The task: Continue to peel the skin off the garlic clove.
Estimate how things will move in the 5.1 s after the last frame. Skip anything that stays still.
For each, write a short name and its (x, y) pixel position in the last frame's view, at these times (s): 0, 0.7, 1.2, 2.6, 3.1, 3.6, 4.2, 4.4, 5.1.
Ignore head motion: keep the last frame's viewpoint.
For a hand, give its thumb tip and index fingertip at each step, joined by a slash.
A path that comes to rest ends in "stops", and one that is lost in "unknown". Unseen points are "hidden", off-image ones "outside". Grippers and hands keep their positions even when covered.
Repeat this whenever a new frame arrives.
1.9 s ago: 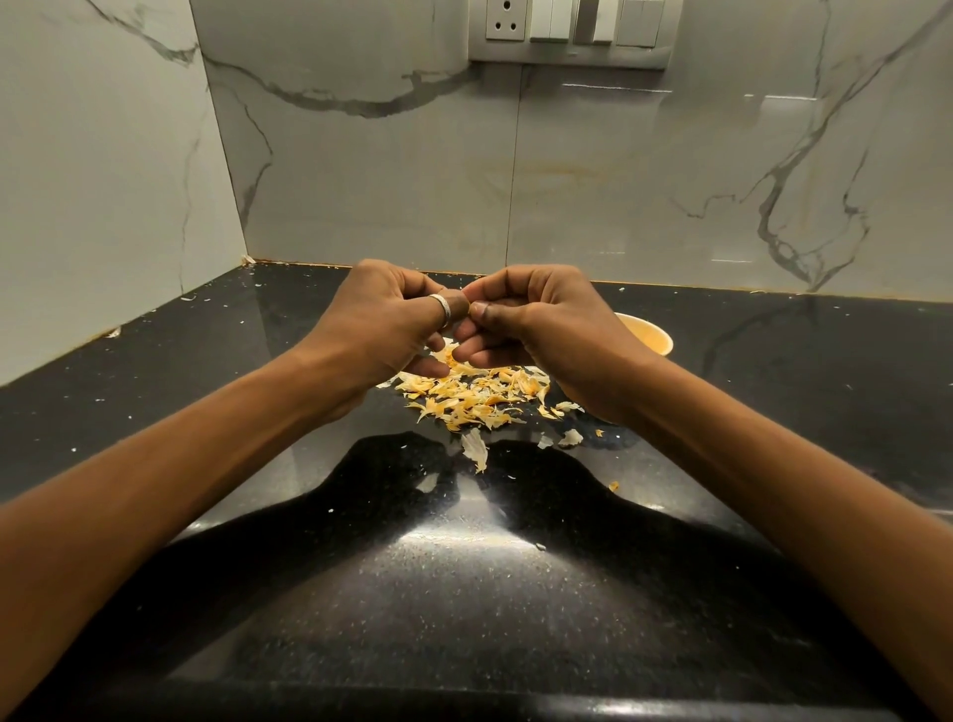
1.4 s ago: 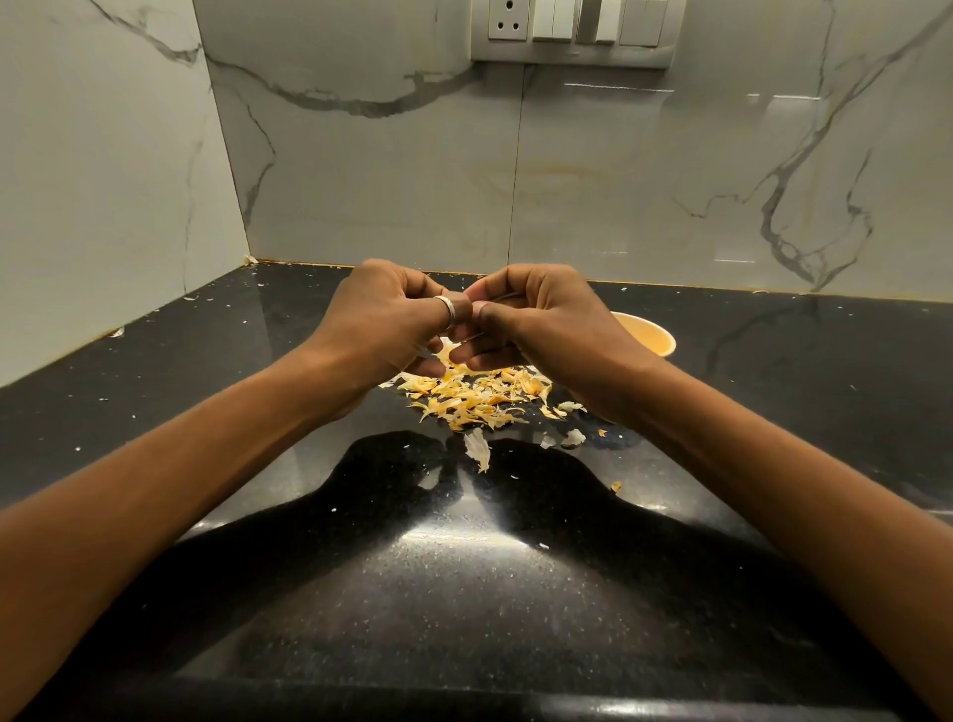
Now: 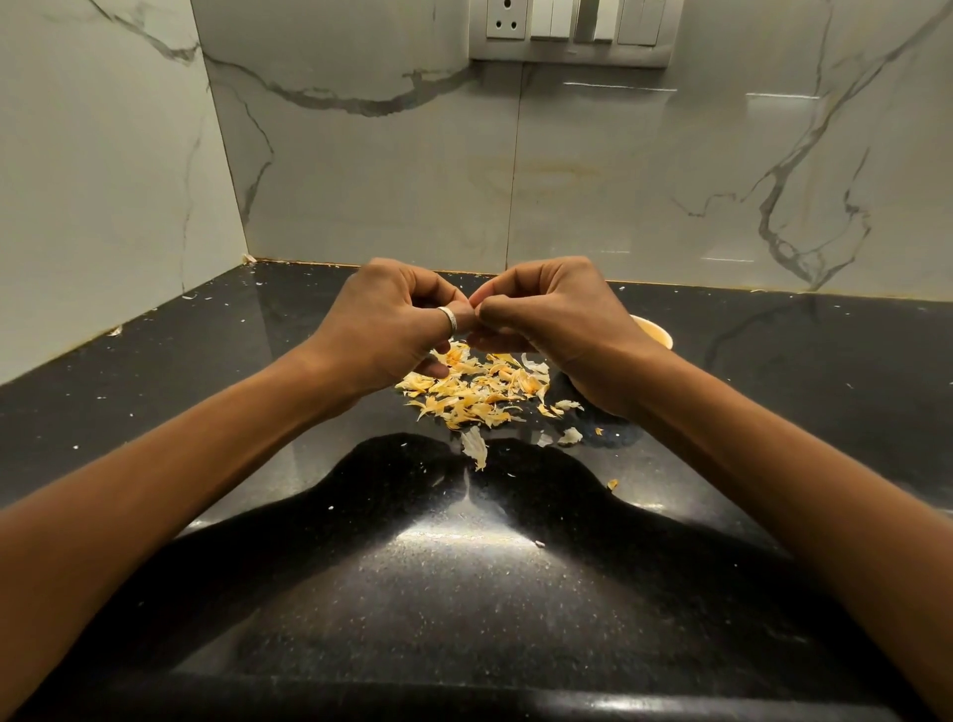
left hand: (468, 309)/(470, 317) (467, 304)/(469, 315) (464, 297)/(466, 311) (460, 304)/(464, 312) (457, 305)/(461, 316) (451, 285)/(459, 312) (477, 313)/(469, 299) (481, 316)/(478, 287) (482, 304)/(472, 289)
right hand: (482, 313)/(476, 315) (484, 314)/(471, 308) (491, 312)/(481, 298) (484, 300)/(476, 287) (488, 305)/(475, 290) (493, 299)/(484, 283) (496, 301)/(485, 290) (498, 303)/(484, 295) (494, 301)/(478, 294)

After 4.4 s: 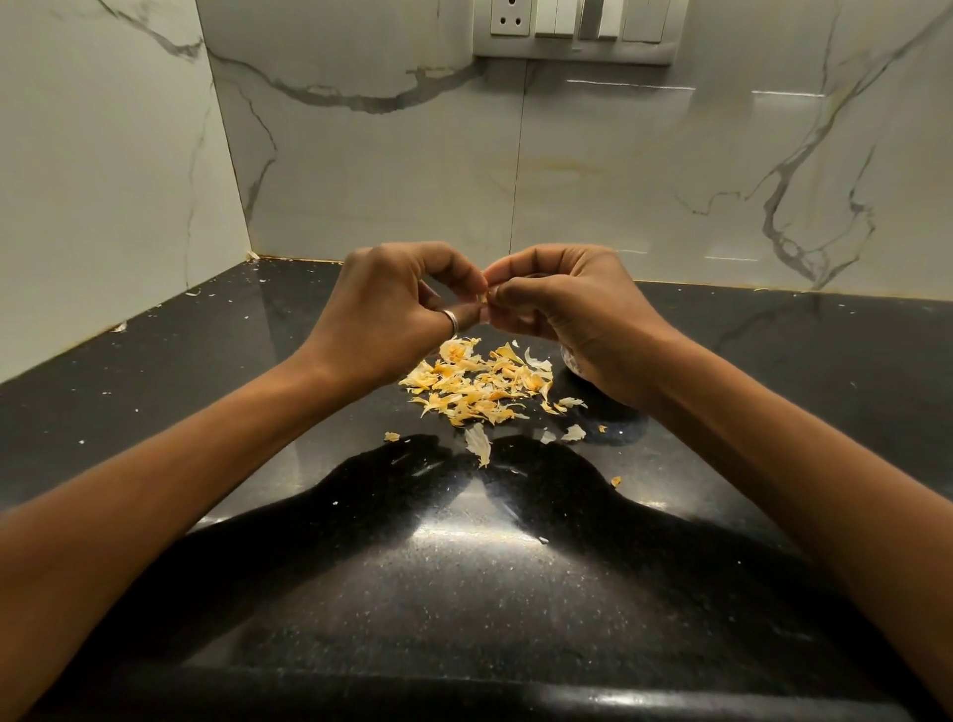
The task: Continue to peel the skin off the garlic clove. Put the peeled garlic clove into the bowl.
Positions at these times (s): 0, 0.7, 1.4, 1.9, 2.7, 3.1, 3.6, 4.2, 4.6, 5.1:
small garlic clove: (487, 296) (483, 288) (484, 295) (487, 308) (488, 297) (492, 303) (500, 307) (513, 298) (601, 287) hidden
left hand: (486, 313)/(482, 284) (486, 301)/(476, 286) (479, 308)/(473, 301) (478, 317)/(472, 309) (466, 315)/(458, 310) (479, 327)/(474, 321) (453, 324)/(453, 317) (444, 322)/(448, 319) (433, 315)/(451, 319) (420, 306)/(445, 314)
right hand: (502, 300)/(489, 292) (498, 298)/(482, 291) (493, 299)/(483, 297) (488, 318)/(467, 305) (486, 308)/(480, 301) (491, 318)/(488, 302) (505, 313)/(486, 304) (519, 302)/(515, 295) (615, 272)/(590, 274) (617, 309)/(605, 310)

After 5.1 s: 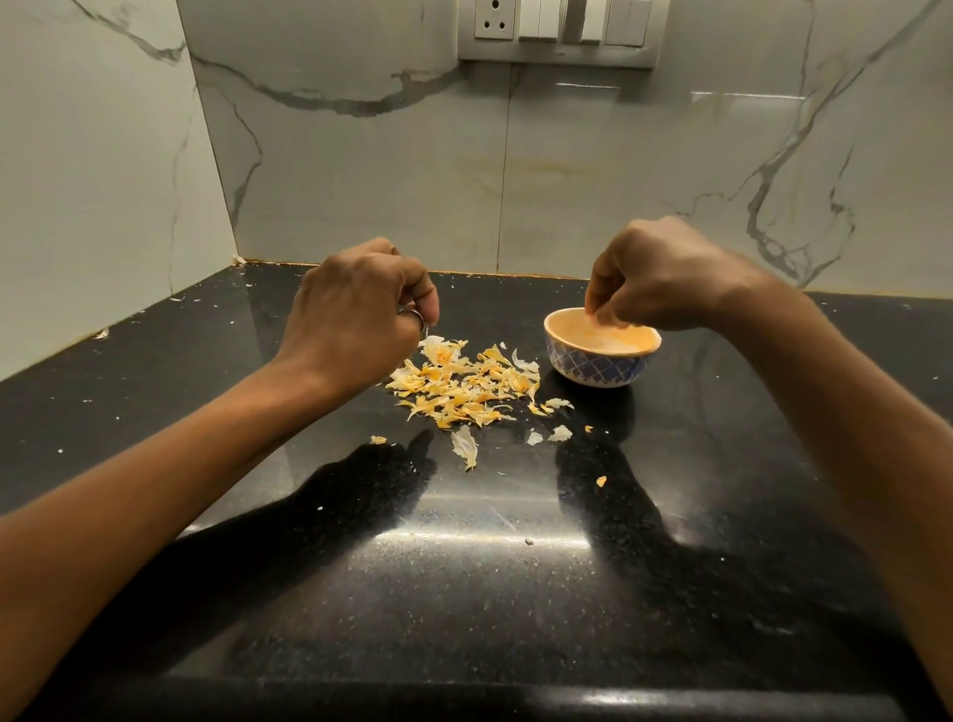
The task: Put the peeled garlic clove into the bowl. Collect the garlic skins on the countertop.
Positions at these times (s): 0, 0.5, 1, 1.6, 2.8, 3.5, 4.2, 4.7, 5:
left hand: (405, 309)/(430, 316) (419, 319)/(419, 318) (410, 385)/(396, 379) (423, 401)/(439, 393) (448, 288)/(433, 327) (477, 269)/(483, 323) (415, 249)/(452, 309) (404, 247)/(442, 305) (439, 280)/(456, 325)
right hand: (602, 310)/(590, 311) (563, 357)/(587, 341) (641, 419)/(602, 433) (511, 390)/(487, 392) (459, 329)/(499, 323) (459, 297)/(455, 342) (421, 430)/(453, 314) (413, 382)/(432, 355) (453, 331)/(445, 341)

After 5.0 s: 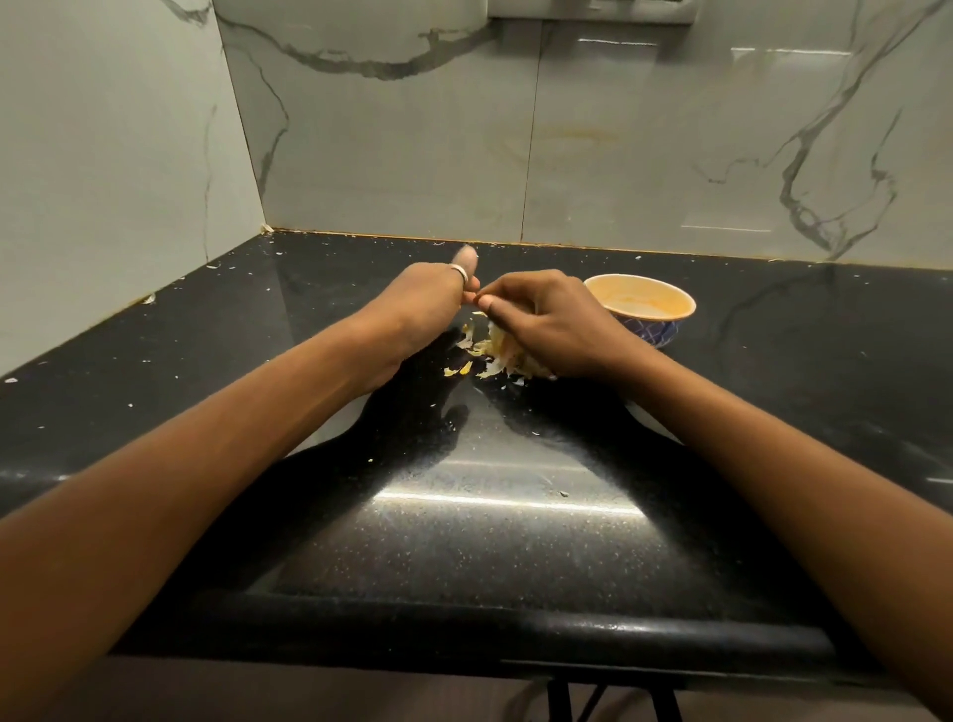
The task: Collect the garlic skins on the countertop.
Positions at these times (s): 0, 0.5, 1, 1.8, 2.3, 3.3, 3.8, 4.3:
pile of papery garlic skins: (505, 348) (511, 344) (506, 344) (483, 330) (478, 329) (458, 286) (456, 318) (431, 319)
left hand: (473, 249)/(487, 293) (451, 376)/(460, 310) (484, 373)/(499, 335) (448, 291)/(456, 287) (432, 253)/(450, 275) (417, 289)/(481, 283) unknown
right hand: (485, 299)/(476, 309) (526, 361)/(521, 295) (530, 373)/(538, 357) (432, 348)/(473, 286) (457, 331)/(476, 325) (440, 213)/(465, 273) (452, 213)/(425, 275) (523, 197)/(480, 234)

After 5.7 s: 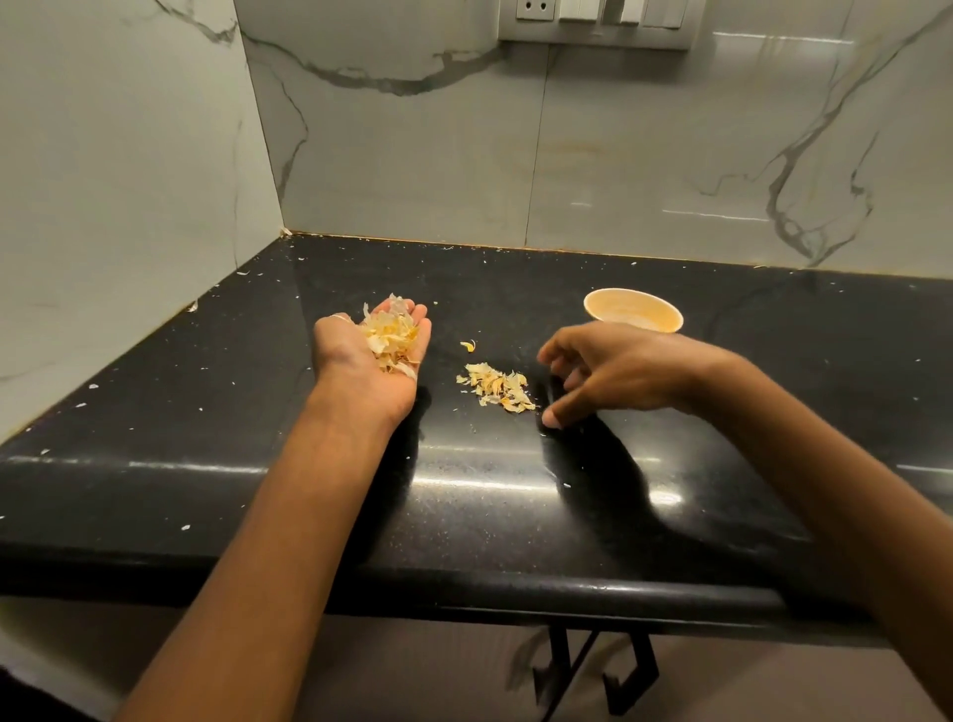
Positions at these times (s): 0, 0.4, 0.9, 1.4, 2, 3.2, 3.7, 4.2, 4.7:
pile of papery garlic skins: (390, 336) (389, 334) (391, 337) (401, 347) (426, 358) (405, 353) (357, 373) (322, 431) (339, 650)
left hand: (357, 316)/(410, 297) (356, 315)/(408, 294) (357, 317)/(410, 296) (368, 329)/(420, 304) (389, 330)/(432, 308) (367, 333)/(421, 307) (320, 350)/(374, 320) (276, 400)/(331, 361) (275, 585)/(348, 542)
right hand: (545, 420)/(537, 367) (474, 376)/(474, 336) (485, 400)/(465, 390) (494, 385)/(482, 382) (411, 325)/(396, 321) (493, 335)/(496, 368) (443, 330)/(416, 360) (410, 348)/(383, 387) (412, 361)/(393, 405)

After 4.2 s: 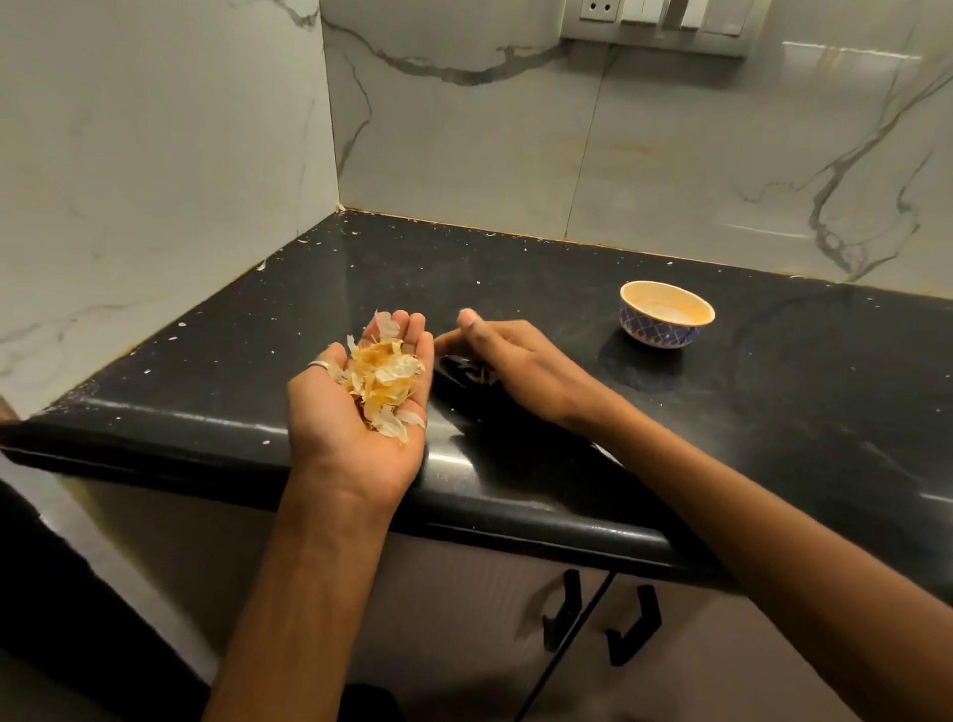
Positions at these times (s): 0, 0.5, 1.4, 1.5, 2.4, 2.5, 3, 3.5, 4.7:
pile of papery garlic skins: (381, 377) (393, 550) (438, 640) (440, 636) (439, 615) (438, 618) (444, 613) (442, 611) (427, 593)
left hand: (346, 346)/(394, 316) (351, 484)/(402, 469) (416, 573)/(475, 552) (420, 570)/(477, 549) (432, 548)/(481, 536) (433, 550)/(482, 538) (434, 551)/(481, 528) (434, 544)/(486, 540) (425, 539)/(479, 515)
right hand: (463, 312)/(432, 348) (464, 324)/(441, 364) (490, 318)/(462, 364) (470, 331)/(444, 375) (397, 396)/(372, 452) (423, 379)/(386, 437) (460, 378)/(458, 436) (442, 325)/(396, 387) (456, 410)/(409, 466)

